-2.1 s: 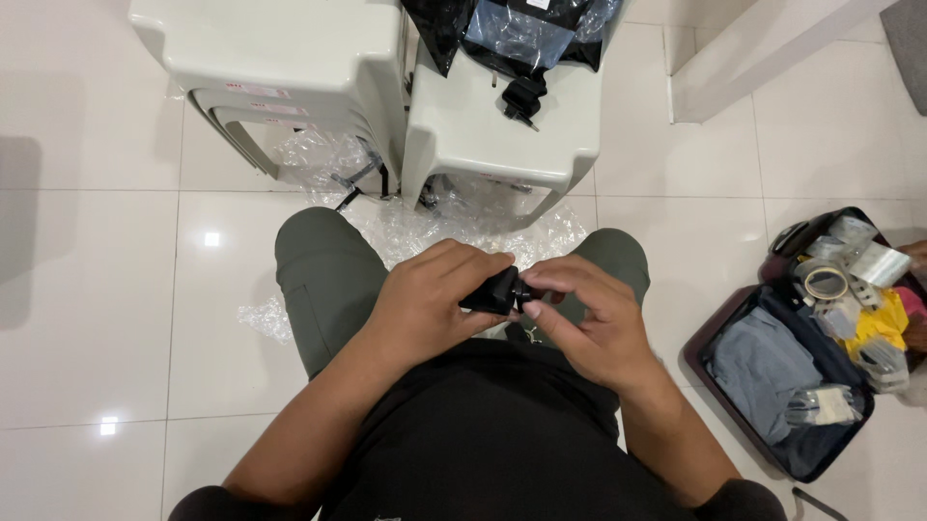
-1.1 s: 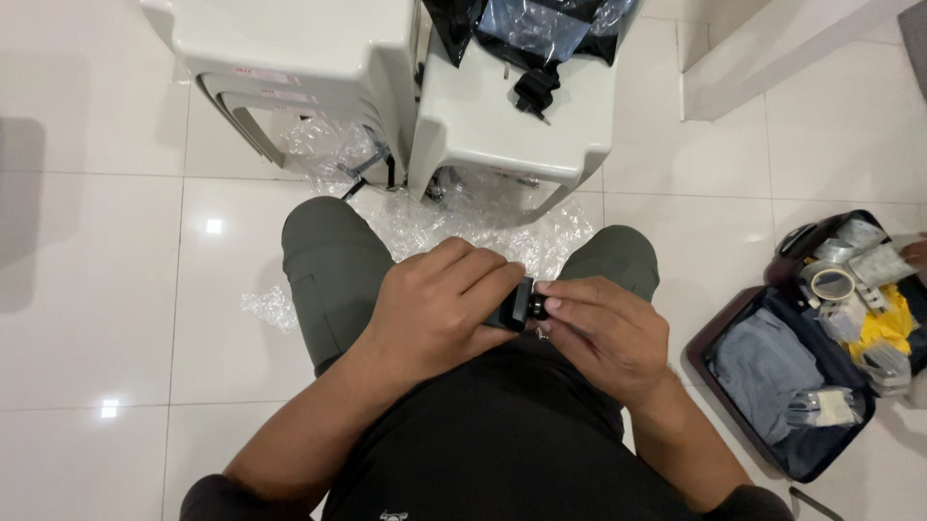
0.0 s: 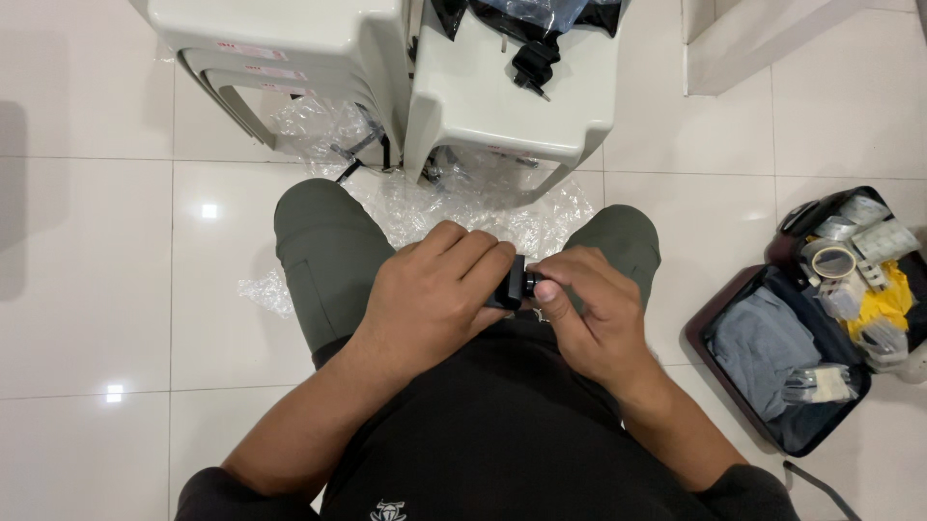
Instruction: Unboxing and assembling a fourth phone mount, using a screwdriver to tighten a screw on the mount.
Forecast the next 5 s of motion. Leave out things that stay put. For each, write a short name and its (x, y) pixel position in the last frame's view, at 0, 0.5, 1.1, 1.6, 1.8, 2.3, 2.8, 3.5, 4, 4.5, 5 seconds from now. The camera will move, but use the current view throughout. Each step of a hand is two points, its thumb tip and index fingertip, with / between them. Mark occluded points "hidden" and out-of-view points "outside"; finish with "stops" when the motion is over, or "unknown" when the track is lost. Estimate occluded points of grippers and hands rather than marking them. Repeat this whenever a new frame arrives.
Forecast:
black phone clamp: (510, 284) (517, 281) (503, 278) (504, 276) (507, 277) (507, 282) (492, 273) (498, 289) (484, 285) (482, 281) (487, 293)
left hand: (506, 305)/(512, 251) (515, 296)/(521, 247) (502, 274)/(500, 245) (505, 275)/(501, 245) (508, 272)/(506, 247) (512, 279)/(512, 253) (502, 278)/(497, 242) (510, 304)/(506, 261) (502, 322)/(502, 260) (504, 306)/(500, 252) (504, 327)/(499, 269)
right hand: (539, 282)/(529, 274) (536, 290)/(539, 272) (527, 283)/(522, 270) (539, 311)/(520, 247) (517, 293)/(522, 268) (520, 290)/(525, 280) (509, 281)/(514, 271) (508, 306)/(522, 294) (542, 292)/(543, 284) (506, 310)/(521, 300) (504, 313)/(522, 291)

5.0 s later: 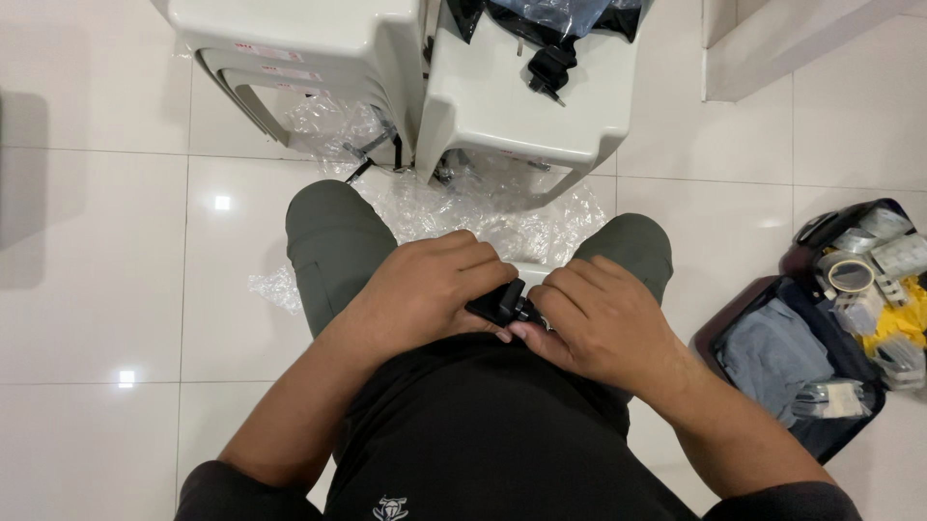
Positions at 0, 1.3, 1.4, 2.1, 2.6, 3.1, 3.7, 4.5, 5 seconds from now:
black phone clamp: (497, 302) (516, 297) (517, 297) (504, 272) (501, 242) (515, 247) (518, 243) (540, 130) (534, 146)
left hand: (513, 338)/(510, 279) (517, 280)/(521, 266) (517, 283)/(520, 269) (515, 269)/(507, 249) (508, 270)/(489, 190) (499, 241)/(508, 196) (503, 237)/(504, 202) (529, 105)/(525, 95) (543, 62)/(527, 43)
right hand: (513, 323)/(533, 302) (530, 305)/(539, 295) (533, 304)/(544, 297) (528, 277)/(530, 275) (537, 268)/(543, 246) (554, 255)/(540, 242) (537, 264)/(539, 236) (543, 145)/(549, 129) (538, 161)/(548, 148)

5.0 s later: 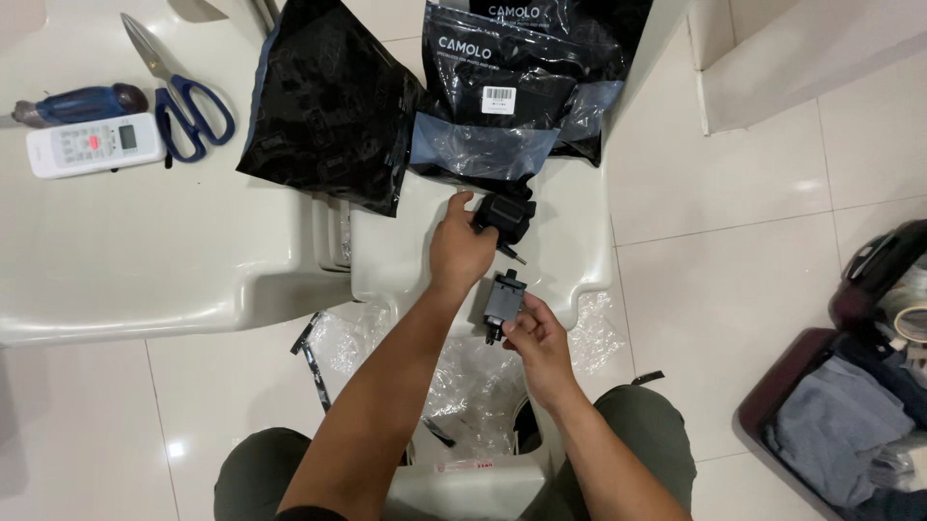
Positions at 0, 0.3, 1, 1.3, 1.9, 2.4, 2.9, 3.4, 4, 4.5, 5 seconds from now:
black phone clamp: (503, 302) (501, 304) (498, 442) outside outside outside outside outside outside outside outside
black strap mount: (503, 216) (506, 205) (404, 460) outside outside outside outside outside outside outside outside
left hand: (489, 228)/(467, 195) (487, 207)/(471, 190) (382, 475)/(286, 411) outside outside outside outside outside outside outside outside
right hand: (509, 326)/(520, 298) (506, 327)/(517, 296) (512, 479)/(512, 422) outside/(545, 502) outside outside outside outside outside outside outside

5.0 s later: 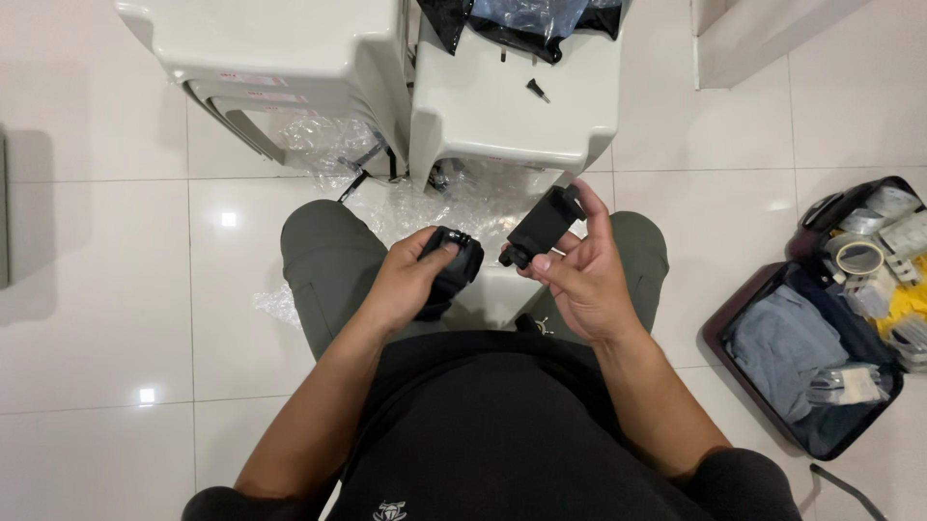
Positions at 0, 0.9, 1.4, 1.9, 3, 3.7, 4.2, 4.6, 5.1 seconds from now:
black phone clamp: (545, 226) (554, 240) (562, 226) (547, 222) (545, 237) (551, 229) (564, 242) (557, 250) (558, 255)
black strap mount: (450, 266) (456, 260) (456, 279) (466, 274) (445, 284) (453, 289) (450, 289) (456, 307) (468, 311)
left hand: (454, 250)/(460, 251) (461, 251)/(466, 251) (455, 254)/(468, 241) (470, 291)/(464, 230) (447, 263)/(454, 245) (456, 299)/(471, 263) (425, 279)/(459, 269) (441, 289)/(461, 286) (459, 298)/(475, 293)
right hand: (533, 263)/(574, 187) (551, 246)/(585, 186) (561, 235)/(592, 181) (552, 240)/(566, 190) (551, 245)/(569, 197) (540, 260)/(557, 203) (549, 276)/(567, 219) (551, 270)/(560, 238) (546, 285)/(545, 251)

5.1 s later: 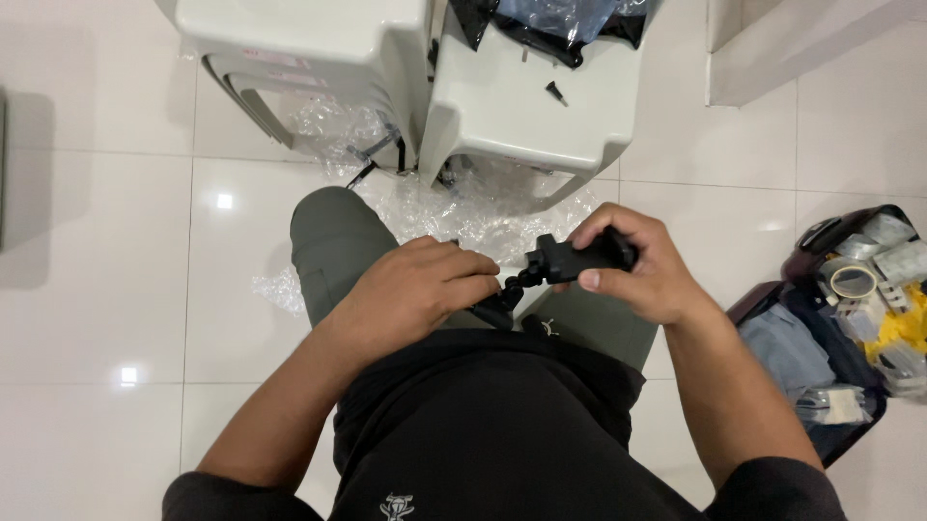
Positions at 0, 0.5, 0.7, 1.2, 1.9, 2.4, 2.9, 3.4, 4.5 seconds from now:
black phone clamp: (582, 256) (583, 261) (578, 265) (569, 274) (559, 272) (560, 259) (550, 252) (548, 237) (520, 111)
black strap mount: (490, 305) (492, 306) (493, 309) (491, 313) (482, 309) (475, 293) (482, 305) (486, 292) (488, 159)
black thumbscrew: (555, 91) (555, 91) (555, 91) (555, 91) (555, 91) (555, 91) (555, 91) (555, 91) (555, 72)
left hand: (482, 292)/(497, 289) (484, 292)/(494, 293) (488, 291)/(492, 294) (484, 291)/(488, 298) (468, 289)/(490, 292) (463, 331)/(505, 251) (499, 243)/(524, 245) (495, 229)/(520, 232) (491, 116)/(510, 128)
right hand: (568, 285)/(568, 251) (580, 283)/(574, 259) (576, 283)/(569, 263) (565, 291)/(559, 274) (556, 287)/(554, 275) (564, 272)/(558, 261) (551, 264)/(546, 254) (546, 248)/(543, 241) (564, 88)/(559, 80)

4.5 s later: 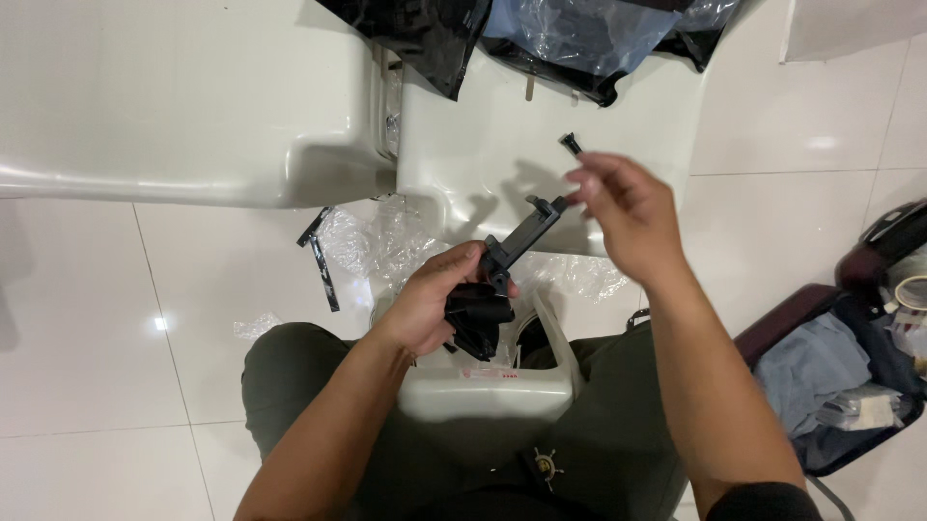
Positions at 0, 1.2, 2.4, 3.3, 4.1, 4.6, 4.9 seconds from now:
black phone clamp: (521, 236) (495, 408) (509, 493) (497, 477) (506, 463) (507, 479) (504, 469)
black strap mount: (477, 317) (460, 496) outside outside outside outside outside
black thumbscrew: (574, 146) outside outside outside outside outside outside
left hand: (479, 250)/(506, 257) (438, 438)/(466, 418) outside/(490, 496) (451, 512)/(473, 481) (461, 500)/(477, 468) (463, 520)/(480, 483) (457, 510)/(472, 473)
right hand: (587, 182)/(580, 158) outside outside outside outside outside outside

